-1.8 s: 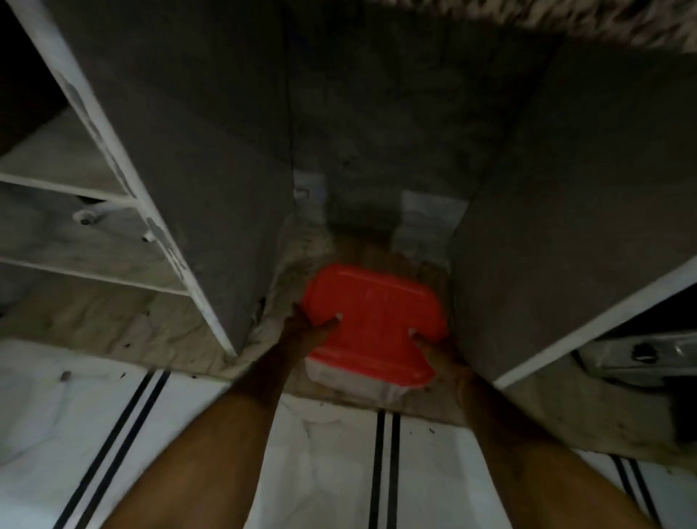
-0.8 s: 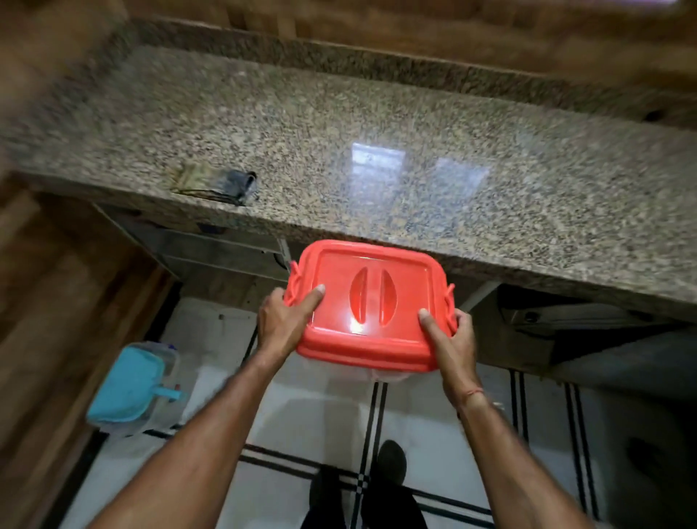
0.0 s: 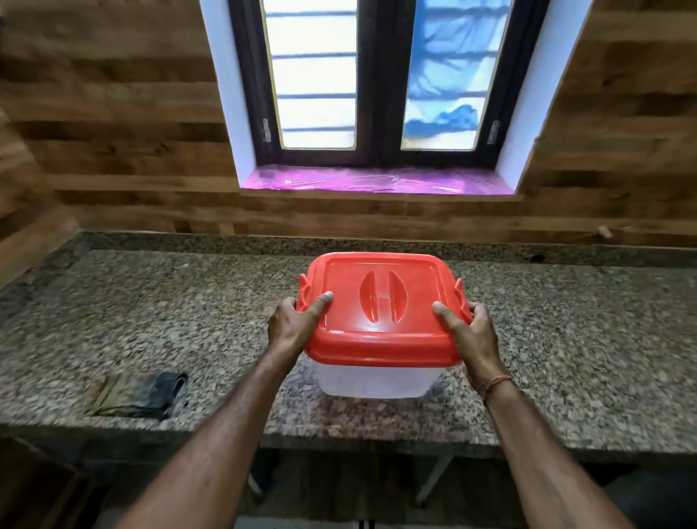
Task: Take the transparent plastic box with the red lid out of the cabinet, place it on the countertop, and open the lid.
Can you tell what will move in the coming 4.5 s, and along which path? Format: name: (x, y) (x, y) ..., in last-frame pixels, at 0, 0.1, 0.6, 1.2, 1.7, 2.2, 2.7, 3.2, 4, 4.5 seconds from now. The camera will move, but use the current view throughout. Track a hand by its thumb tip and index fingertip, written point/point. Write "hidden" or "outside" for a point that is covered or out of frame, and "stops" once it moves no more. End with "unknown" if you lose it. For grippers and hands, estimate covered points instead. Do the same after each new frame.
transparent plastic box: (379, 376) (389, 357) (388, 330) stops
red plastic lid: (382, 303) (390, 297) (395, 288) (391, 287) (392, 285) (392, 283) (408, 252) (566, 269) (508, 348) (520, 347)
left hand: (330, 288)/(312, 305) (342, 280)/(325, 299) (321, 269)/(329, 297) (350, 272)/(321, 267) (356, 267)/(317, 258) (351, 271)/(329, 270) (361, 235)/(342, 234) (486, 276)/(444, 256) (477, 289)/(453, 261) (459, 273)/(430, 254)
right hand: (436, 304)/(456, 302) (439, 294)/(458, 295) (441, 269)/(454, 284) (465, 270)/(454, 298) (441, 277)/(454, 291) (442, 274)/(458, 279) (456, 257)/(473, 255) (610, 282)/(621, 282) (544, 356)/(555, 352) (508, 275)/(509, 272)

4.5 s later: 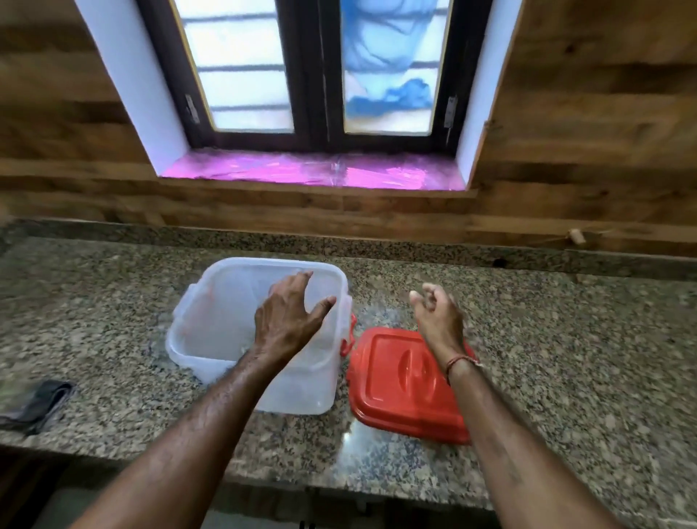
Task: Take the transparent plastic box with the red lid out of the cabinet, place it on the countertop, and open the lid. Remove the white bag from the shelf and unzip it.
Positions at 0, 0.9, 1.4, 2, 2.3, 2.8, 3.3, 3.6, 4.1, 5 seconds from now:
white zippered bag: hidden outside outside outside outside outside outside (56, 258) (75, 334) (30, 351)
left hand: (333, 294)/(309, 267) outside outside outside outside outside outside (5, 210)/outside (15, 333)/outside outside
right hand: (411, 293)/(419, 288) outside outside outside outside outside (28, 91)/(53, 107) (107, 196)/(119, 204) (115, 276)/(125, 277) outside

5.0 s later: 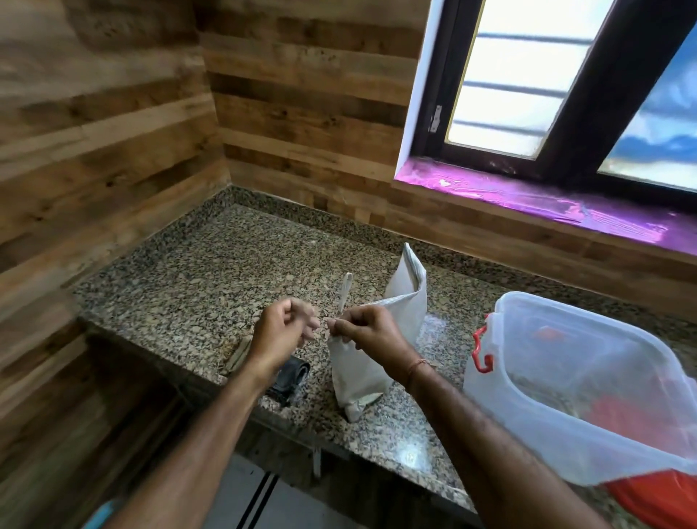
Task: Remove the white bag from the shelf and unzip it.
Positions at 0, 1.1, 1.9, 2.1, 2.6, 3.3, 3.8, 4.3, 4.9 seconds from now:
white zippered bag: (376, 349) (391, 347) (393, 341) (388, 343) (384, 344) (385, 340) (387, 335) (386, 339) (386, 344)
left hand: (312, 307)/(314, 313) (391, 314)/(366, 306) (392, 304)/(380, 308) (391, 302)/(380, 305) (394, 293)/(395, 299) (412, 277)/(393, 293) (377, 266)/(377, 271) (379, 280)/(366, 282) (358, 296)/(360, 298)
right hand: (330, 321)/(334, 335) (379, 289)/(381, 298) (422, 244)/(423, 253) (418, 245)/(421, 252) (396, 286)/(389, 298) (406, 292)/(396, 303) (427, 290)/(427, 304) (427, 286)/(422, 302) (423, 294)/(419, 308)

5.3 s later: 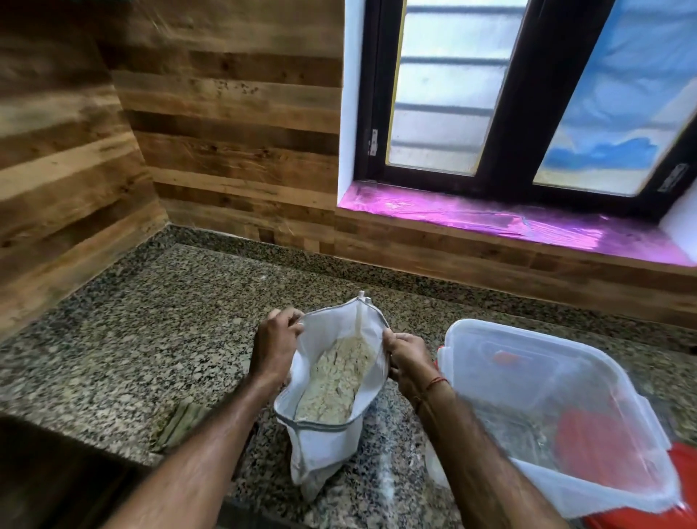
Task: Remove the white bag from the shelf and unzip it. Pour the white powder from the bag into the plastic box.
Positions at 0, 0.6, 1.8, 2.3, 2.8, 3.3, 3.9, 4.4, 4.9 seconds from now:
white zippered bag: (332, 393) (337, 399) (337, 386) (334, 393) (330, 399) (328, 342) (482, 295) (533, 337) (544, 347)
left hand: (303, 327)/(298, 318) (346, 342)/(302, 342) (327, 434)/(333, 431) unknown
right hand: (381, 331)/(377, 344) (366, 335)/(366, 348) (335, 308)/(351, 306) unknown

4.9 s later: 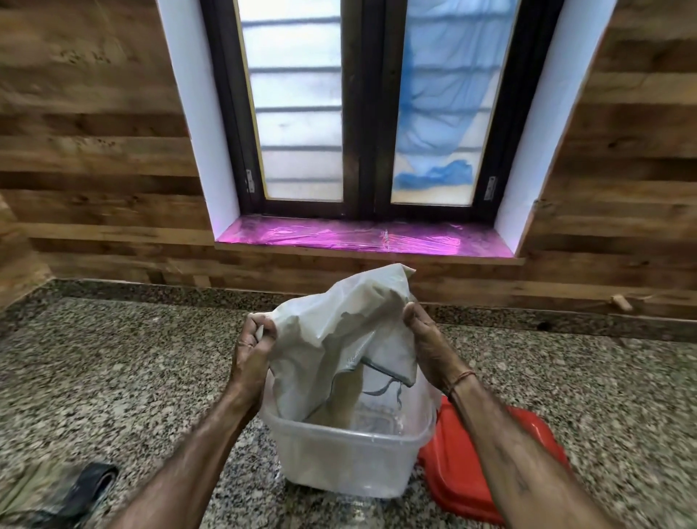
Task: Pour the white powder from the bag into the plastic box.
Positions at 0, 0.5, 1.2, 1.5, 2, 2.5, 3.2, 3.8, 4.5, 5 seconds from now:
white zippered bag: (340, 338) (336, 349) (345, 352) (348, 351) (339, 361) (344, 351) (348, 359) (342, 353) (352, 356) (353, 359)
left hand: (280, 321)/(278, 328) (272, 335)/(272, 335) (255, 317)/(258, 336) (256, 305)/(249, 334) (253, 317)/(249, 343) (280, 358)/(274, 349) (284, 372)/(283, 369) (272, 323)/(269, 304) (290, 362)/(284, 366) (317, 292)/(287, 246)
right hand: (408, 305)/(390, 298) (398, 280)/(396, 297) (419, 301)/(427, 306) (425, 302)/(431, 306) (369, 327)/(377, 312) (363, 298)/(372, 304) (313, 302)/(325, 307) (320, 298)/(328, 305) (342, 282)/(347, 294) (330, 288)/(336, 297)

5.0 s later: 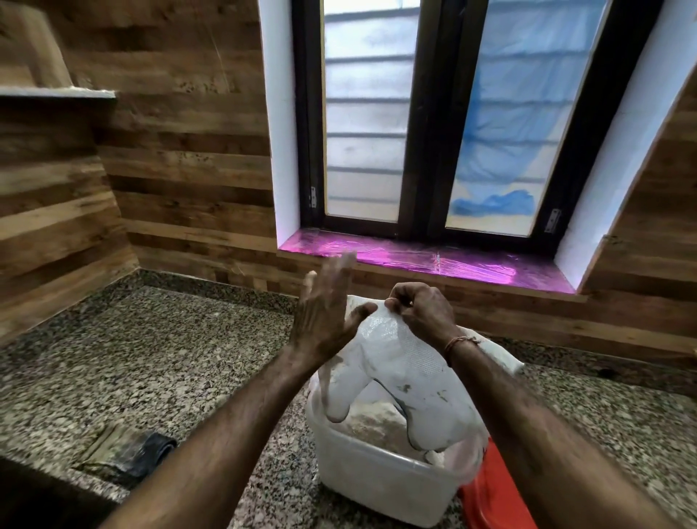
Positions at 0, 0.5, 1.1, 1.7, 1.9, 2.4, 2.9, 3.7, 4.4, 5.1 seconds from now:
white zippered bag: (403, 371) (403, 371) (399, 377) (403, 362) (404, 353) (409, 349) (420, 360) (421, 352) (426, 353) (420, 365)
left hand: (377, 301)/(353, 257) (368, 312)/(348, 264) (360, 325)/(349, 318) (349, 351)/(338, 342) (344, 375)/(339, 369) (340, 367)/(330, 374) (359, 379)/(335, 363) (346, 364)/(343, 379) (339, 395)/(343, 377) (365, 298)/(345, 288)
right hand: (387, 300)/(392, 309) (385, 305)/(390, 317) (377, 311)/(384, 319) (373, 303)/(386, 308) (384, 291)/(397, 298) (402, 280)/(408, 292) (424, 284)/(427, 295) (419, 273)/(420, 283) (432, 277)/(435, 285) (395, 291)/(407, 297)

